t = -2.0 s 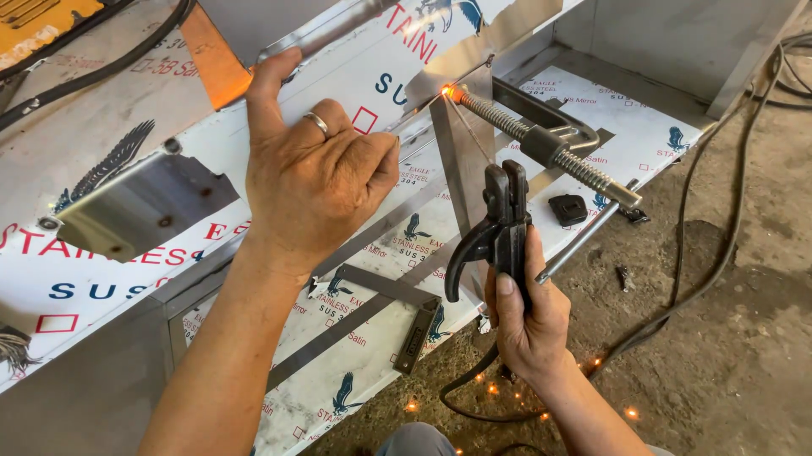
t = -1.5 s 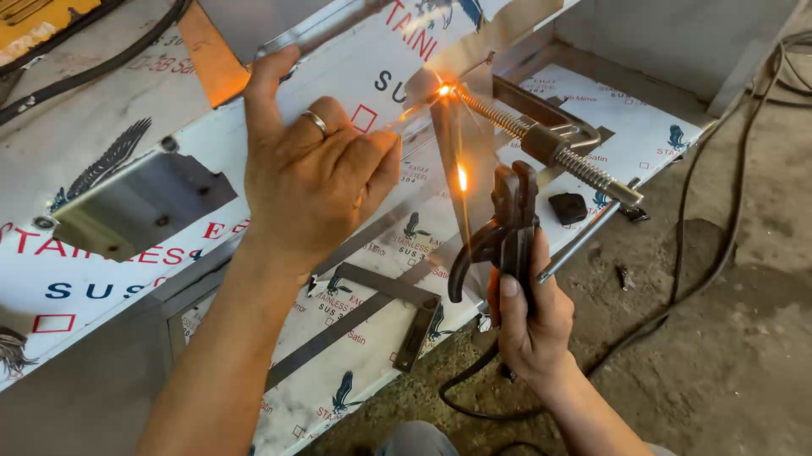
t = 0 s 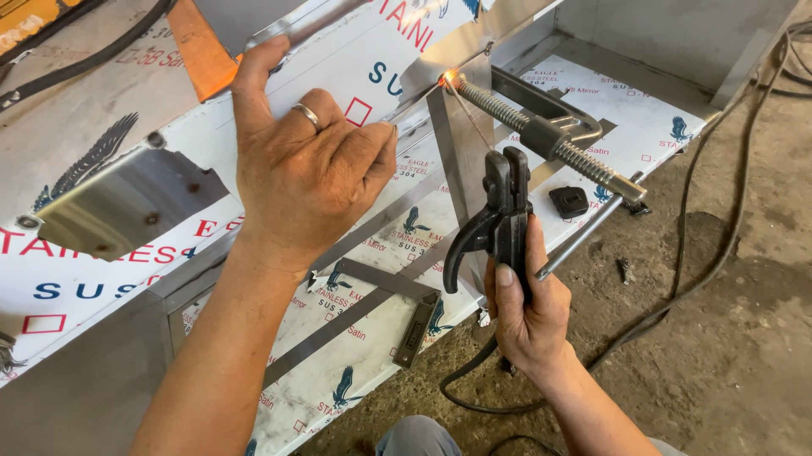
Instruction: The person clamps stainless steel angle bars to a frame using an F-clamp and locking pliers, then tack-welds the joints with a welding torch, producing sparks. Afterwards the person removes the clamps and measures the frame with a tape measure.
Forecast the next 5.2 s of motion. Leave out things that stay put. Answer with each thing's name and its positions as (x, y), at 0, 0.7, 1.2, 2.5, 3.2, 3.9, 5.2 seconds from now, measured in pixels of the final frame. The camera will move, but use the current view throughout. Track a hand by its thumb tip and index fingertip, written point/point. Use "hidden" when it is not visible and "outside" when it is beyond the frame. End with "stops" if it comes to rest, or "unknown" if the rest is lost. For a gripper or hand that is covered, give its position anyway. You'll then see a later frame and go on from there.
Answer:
black welding electrode holder: (507, 223) (510, 224) (509, 221) (501, 301) (554, 303) outside outside
left hand: (358, 123)/(367, 140) (356, 126)/(360, 140) (359, 130)/(370, 141) (351, 125)/(359, 137) (341, 105)/(351, 118) outside unknown
right hand: (506, 271)/(537, 219) (511, 271)/(541, 223) (508, 270)/(539, 221) (511, 331)/(529, 291) (556, 329)/(583, 289) unknown

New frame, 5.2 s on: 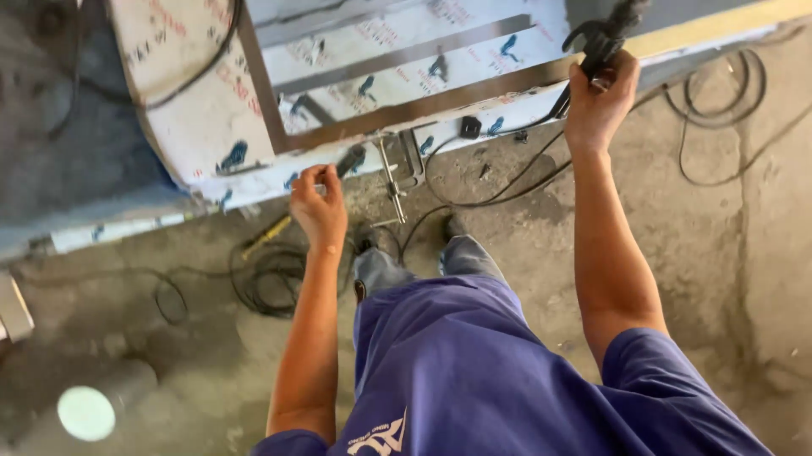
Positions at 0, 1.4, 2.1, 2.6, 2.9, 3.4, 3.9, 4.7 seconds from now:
black steel screw clamp: (406, 167) (412, 141) (430, 144) (434, 137) (433, 140) (436, 143) (469, 155) (276, 219)
left hand: (334, 171)/(329, 174) (410, 188)/(388, 188) (417, 188)/(432, 193) (421, 186)/(439, 198) (424, 185)/(434, 187) (443, 188)/(446, 187) (421, 202)/(422, 196) (265, 246)/(276, 245)
right hand: (575, 68)/(605, 54) (430, 134)/(435, 133) (426, 143)/(426, 136) (435, 139)/(434, 134) (434, 142)/(437, 137) (437, 144)/(438, 138) (469, 165)/(472, 168) (328, 235)/(331, 241)

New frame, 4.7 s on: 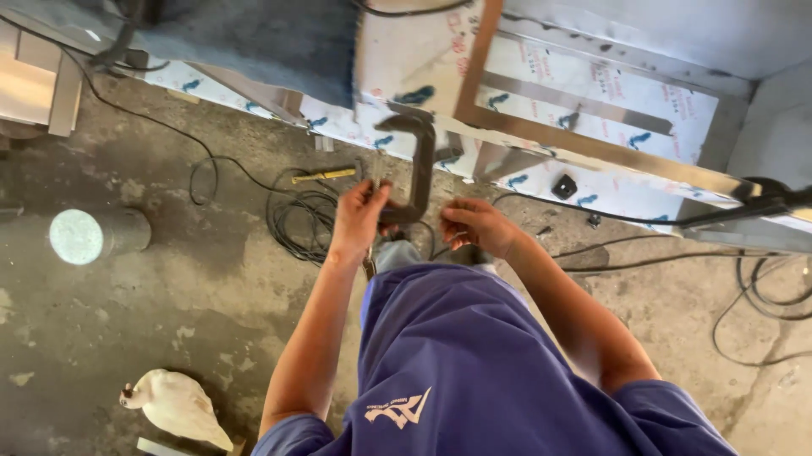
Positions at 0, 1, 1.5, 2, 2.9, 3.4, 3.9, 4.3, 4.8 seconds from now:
black steel screw clamp: (416, 171) outside hidden hidden hidden hidden hidden hidden hidden
left hand: (389, 189)/(395, 192) (301, 36)/(302, 29) unknown
right hand: (449, 210)/(444, 216) (452, 210)/(450, 215) (433, 234)/(433, 239) (437, 250)/(438, 255) (429, 291)/(434, 297) (441, 278)/(442, 282) (442, 297)/(442, 301) (449, 304)/(447, 307) (453, 303)/(451, 306)

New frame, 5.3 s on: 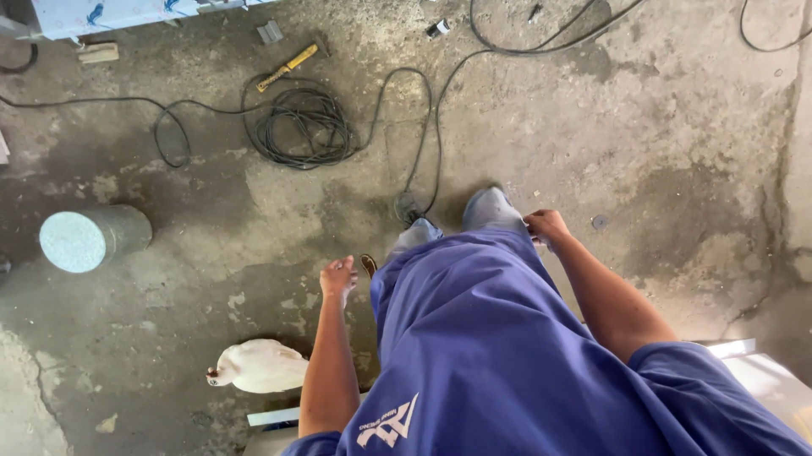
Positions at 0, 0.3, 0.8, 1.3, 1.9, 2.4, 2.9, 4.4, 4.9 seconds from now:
left hand: (351, 258)/(352, 262) (358, 260)/(358, 265) (389, 246)/(388, 249) (399, 254)/(397, 258) (394, 248)/(394, 254) (381, 228)/(380, 231) (383, 153)/(382, 159) outside unknown
right hand: (522, 219)/(521, 222) (528, 210)/(527, 213) (559, 269)/(558, 273) (572, 234)/(568, 236) (568, 232)/(565, 234) (571, 206)/(565, 209) (571, 132)/(569, 137) outside outside

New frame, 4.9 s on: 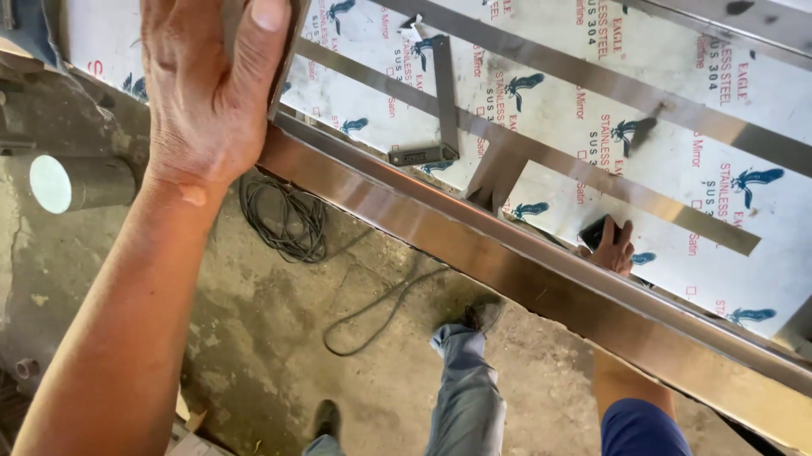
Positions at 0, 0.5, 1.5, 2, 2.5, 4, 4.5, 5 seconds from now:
black tape measure with yellow blade: (599, 233) (588, 378) outside outside (317, 273) (349, 134) (354, 140) (289, 172)
right hand: (583, 252)/(615, 218) (609, 364)/(594, 366) outside unknown

